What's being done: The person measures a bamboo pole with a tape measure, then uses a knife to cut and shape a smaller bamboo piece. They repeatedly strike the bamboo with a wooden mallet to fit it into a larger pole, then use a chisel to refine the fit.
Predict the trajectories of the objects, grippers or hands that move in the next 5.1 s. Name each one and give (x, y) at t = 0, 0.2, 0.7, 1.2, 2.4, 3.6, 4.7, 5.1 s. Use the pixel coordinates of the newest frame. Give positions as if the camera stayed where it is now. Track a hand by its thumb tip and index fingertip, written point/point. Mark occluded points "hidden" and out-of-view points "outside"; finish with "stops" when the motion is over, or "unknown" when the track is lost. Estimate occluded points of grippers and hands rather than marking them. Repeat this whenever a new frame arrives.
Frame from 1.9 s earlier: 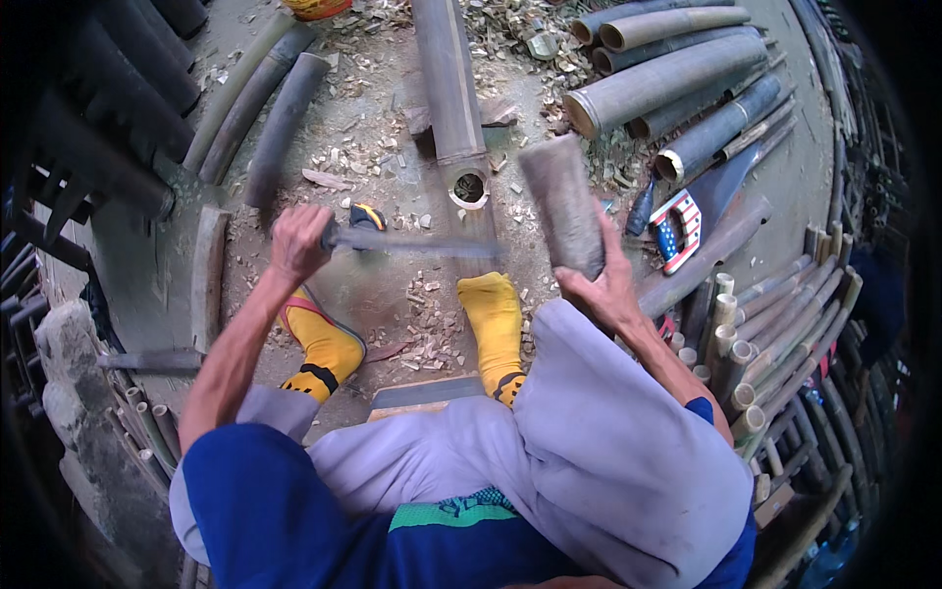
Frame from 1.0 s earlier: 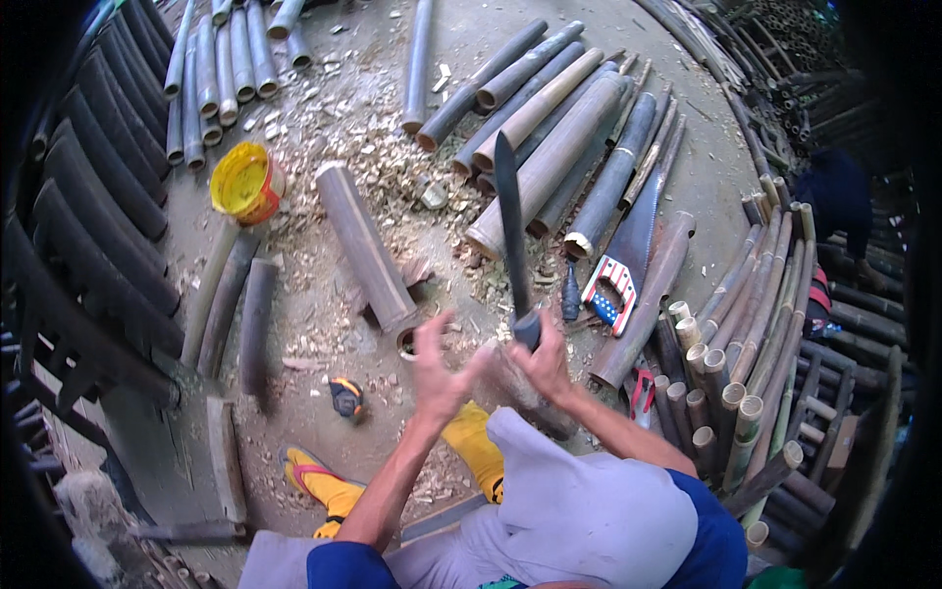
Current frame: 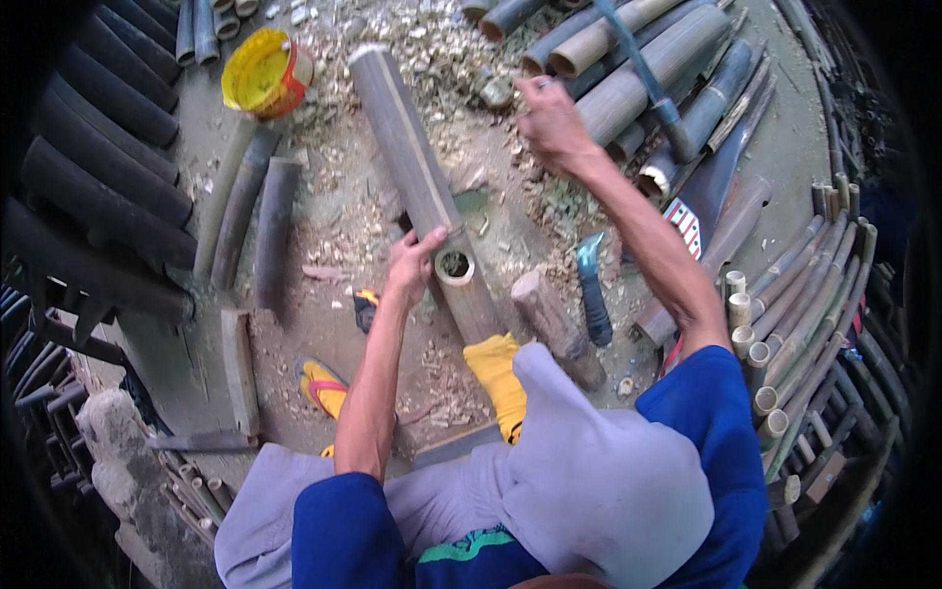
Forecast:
curved knife with black wrapped handle: (593, 289) (593, 289) (593, 289) (593, 289) (593, 289) (410, 82) (507, 293) (513, 298)
small bamboo offcut: (495, 93) (491, 102) (465, 125) outside hidden hidden hidden hidden
left hand: (446, 229)/(443, 222) (450, 226)/(438, 224) (443, 237)/(434, 231) (470, 298)/(452, 284) (483, 275)/(454, 259) (445, 236)/(448, 232) (497, 272)/(527, 267) (502, 276)/(526, 277)
right hand: (535, 113)/(530, 87) (512, 112)/(514, 93) (471, 138)/(462, 121) (706, 7)/(682, 7) (635, 338)/(651, 318) (421, 118)/(427, 85) (565, 303)/(513, 272) (567, 299)/(513, 274)

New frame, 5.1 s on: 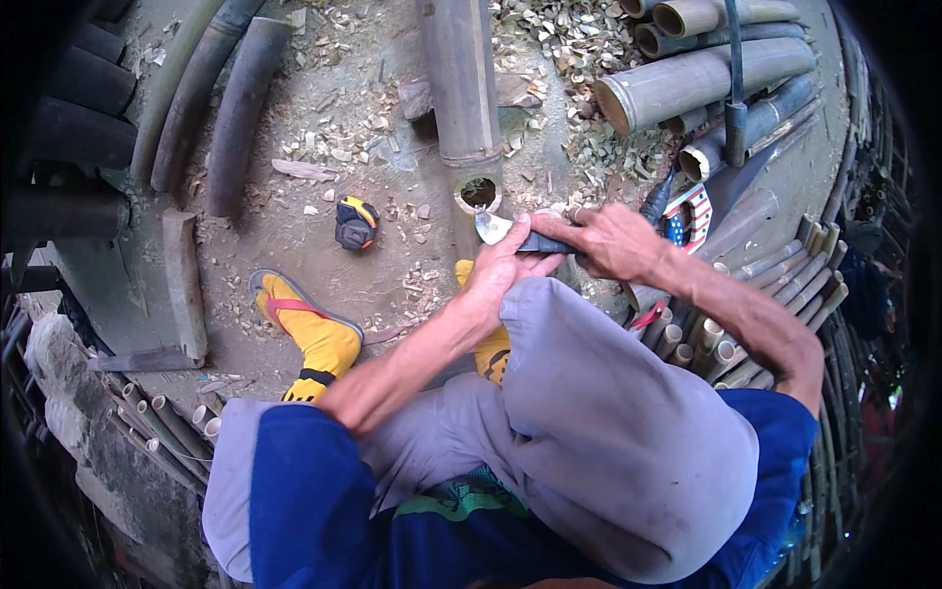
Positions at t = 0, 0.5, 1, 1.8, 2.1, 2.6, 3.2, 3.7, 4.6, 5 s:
curved knife with black wrapped handle: (527, 237) (535, 223) (549, 209) (599, 211) (537, 58) (579, 136) (534, 226) (516, 259) (523, 204) (536, 199)
rough reddish wooden block: (469, 94) (469, 94) (469, 94) (471, 95) (478, 93) (467, 127) stops
left hand: (524, 213)/(546, 217) (527, 205)/(537, 220) (519, 197)/(556, 184) (409, 114)/(425, 74) (412, 114)/(424, 75) (401, 161)/(389, 116) (524, 199)/(552, 194) (513, 224)/(516, 245) (516, 183)/(538, 183) (520, 185)/(539, 174)
right hand: (585, 254)/(534, 212) (543, 252)/(534, 206) (574, 199)/(556, 181) (574, 236)/(585, 208) (534, 90)/(549, 77) (558, 145)/(571, 123) (583, 220)/(538, 202) (521, 276)/(516, 245) (544, 211)/(541, 188) (550, 189)/(551, 174)

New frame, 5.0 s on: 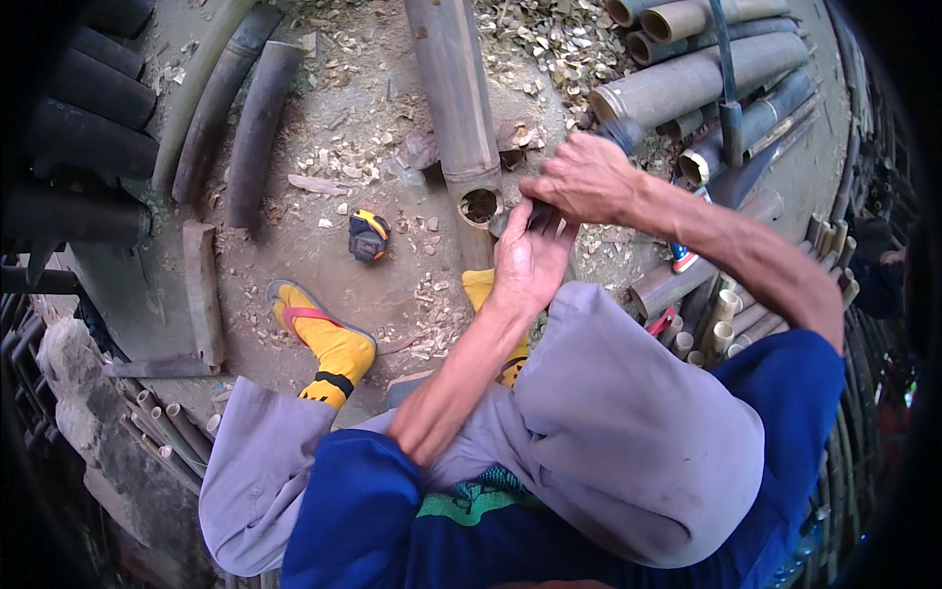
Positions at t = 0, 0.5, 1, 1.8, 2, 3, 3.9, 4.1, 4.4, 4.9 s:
curved knife with black wrapped handle: (540, 211) (502, 270) (541, 137) (539, 236) (520, 175) (400, 182) (384, 237) (403, 294) (382, 234) (473, 323)
left hand: (524, 197)/(542, 186) (509, 246)/(515, 267) (489, 195)/(502, 174) (525, 242)/(542, 225) (539, 251)/(515, 218) (353, 178)/(369, 158) (332, 242)/(343, 221) (385, 318)/(383, 285) (344, 247)/(354, 222) (483, 334)/(466, 313)
right hand: (553, 200)/(554, 185) (506, 285)/(509, 258) (519, 181)/(527, 177) (537, 238)/(539, 226) (565, 219)/(581, 160) (397, 208)/(408, 167) (396, 260)/(385, 219) (430, 291)/(404, 275) (403, 252)/(393, 220) (480, 310)/(483, 306)

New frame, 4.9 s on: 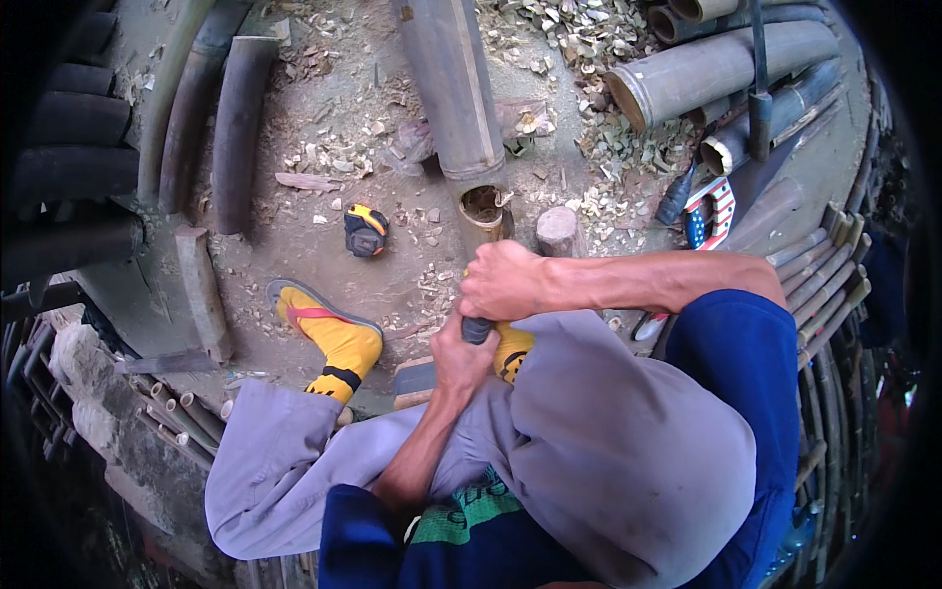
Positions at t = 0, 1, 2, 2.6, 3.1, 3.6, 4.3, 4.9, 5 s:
curved knife with black wrapped handle: (477, 318) (405, 289) (383, 255) (418, 300) (442, 162) (570, 236) (536, 214) (549, 228) (540, 217)
left hand: (488, 328)/(470, 306) (407, 297)/(393, 271) (361, 279)/(359, 248) (432, 313)/(417, 291) (383, 159)/(385, 141) (547, 348)/(523, 276) (526, 192)/(551, 184) (548, 211)/(563, 220) (537, 201)/(560, 204)
right hand: (484, 306)/(488, 302) (430, 269)/(418, 262) (418, 262)/(397, 239) (442, 279)/(435, 273) (440, 192)/(433, 168) (535, 285)/(543, 224) (577, 227)/(545, 185) (575, 264)/(553, 211) (581, 248)/(555, 199)

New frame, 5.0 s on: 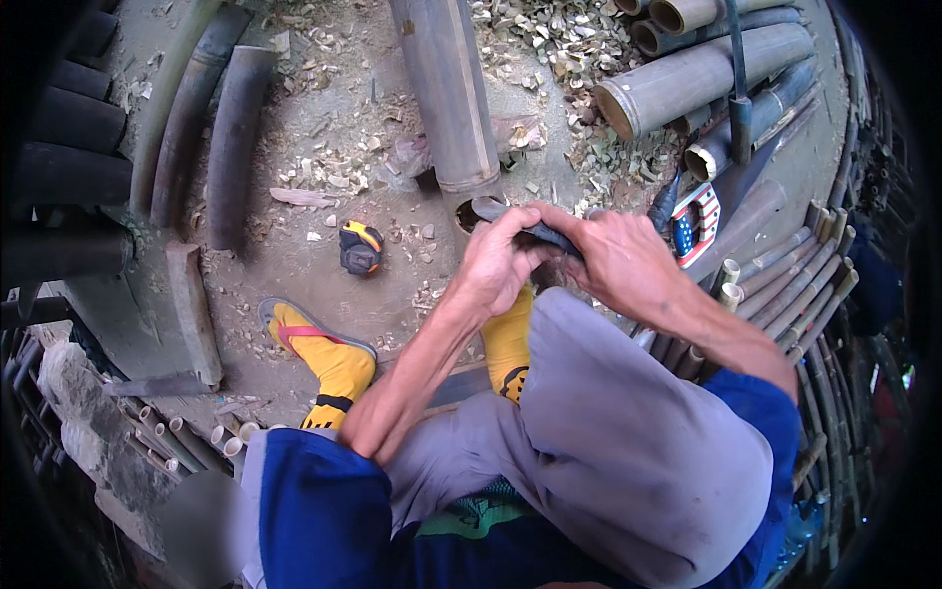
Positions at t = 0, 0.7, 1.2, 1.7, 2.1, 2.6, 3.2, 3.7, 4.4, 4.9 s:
curved knife with black wrapped handle: (533, 227) (550, 226) (516, 248) (533, 263) (512, 270) (511, 124) (445, 265) (368, 265) (383, 261) (405, 224)
left hand: (529, 212)/(552, 213) (533, 211)/(552, 208) (521, 235)/(532, 239) (530, 249)/(545, 259) (514, 245)/(522, 259) (463, 197)/(500, 176) (396, 306)/(381, 268) (366, 292)/(359, 256) (362, 284)/(354, 261) (382, 250)/(373, 233)
right hand: (576, 255)/(547, 209) (579, 231)/(543, 214) (544, 271)/(534, 240) (550, 283)/(530, 256) (522, 294)/(515, 260) (513, 171)/(510, 161) (443, 293)/(415, 255) (401, 274)/(386, 250) (399, 266)/(380, 251) (428, 242)/(421, 207)

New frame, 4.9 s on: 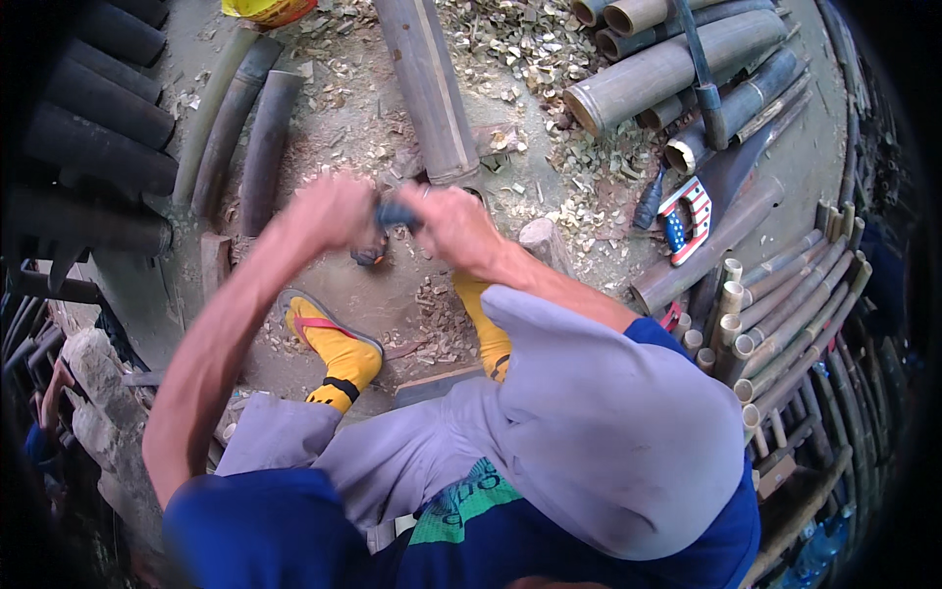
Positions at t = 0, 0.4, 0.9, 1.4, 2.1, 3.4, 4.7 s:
curved knife with black wrapped handle: (397, 214) (532, 194) (524, 221) (481, 276) (497, 261) (591, 253) (606, 211)
long worn rectangular block: (215, 268) (215, 268) (215, 268) (215, 268) (215, 268) (215, 268) (228, 286)
left hand: (378, 235)/(373, 223) (541, 320)/(523, 255) (516, 214)/(537, 211) (482, 246)/(493, 262) (491, 244)/(507, 259) (282, 201)/(280, 193) (242, 313)/(215, 300)
right hand: (418, 230)/(408, 197) (534, 249)/(523, 193) (583, 216)/(520, 201) (496, 302)/(485, 257) (519, 291)/(496, 251) (581, 274)/(593, 249) (586, 242)/(596, 225)

